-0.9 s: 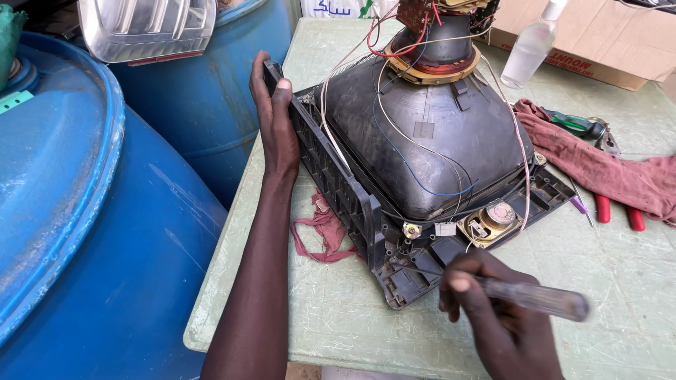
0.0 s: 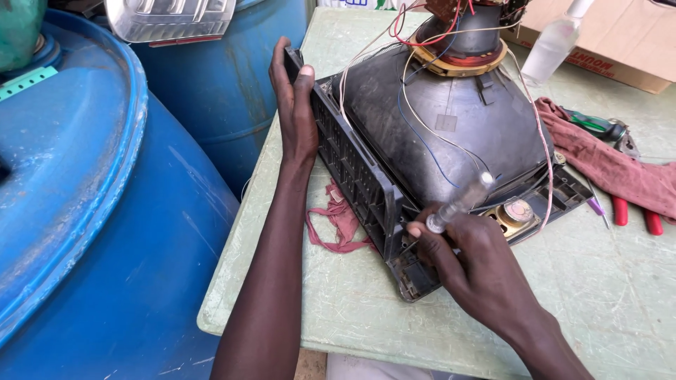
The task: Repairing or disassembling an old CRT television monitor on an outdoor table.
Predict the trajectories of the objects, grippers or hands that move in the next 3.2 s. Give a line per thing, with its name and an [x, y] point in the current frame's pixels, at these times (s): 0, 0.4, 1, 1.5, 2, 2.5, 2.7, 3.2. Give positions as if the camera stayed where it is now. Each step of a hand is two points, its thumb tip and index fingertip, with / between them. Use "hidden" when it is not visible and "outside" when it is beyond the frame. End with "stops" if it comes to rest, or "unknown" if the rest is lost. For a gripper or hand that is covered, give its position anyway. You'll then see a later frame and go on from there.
black CRT television with exposed tube: [438, 142] [443, 141] [438, 144] [440, 145] [433, 141] [434, 132] [431, 128] [442, 136]
clear-handled screwdriver: [444, 215] [441, 225] [464, 240] [533, 265] [606, 240] outside [609, 252] [592, 237]
left hand: [308, 75]/[283, 38] [308, 76]/[282, 40] [424, 302]/[362, 235] [456, 308]/[378, 241] [510, 339]/[450, 259] [477, 304]/[430, 259] [496, 274]/[444, 222] [445, 253]/[399, 197]
right hand: [416, 231]/[424, 243] [412, 240]/[426, 253] [429, 249]/[432, 252] [482, 262]/[467, 263] [559, 241]/[535, 255] [646, 261]/[630, 287] [600, 251]/[613, 277] [585, 240]/[601, 254]

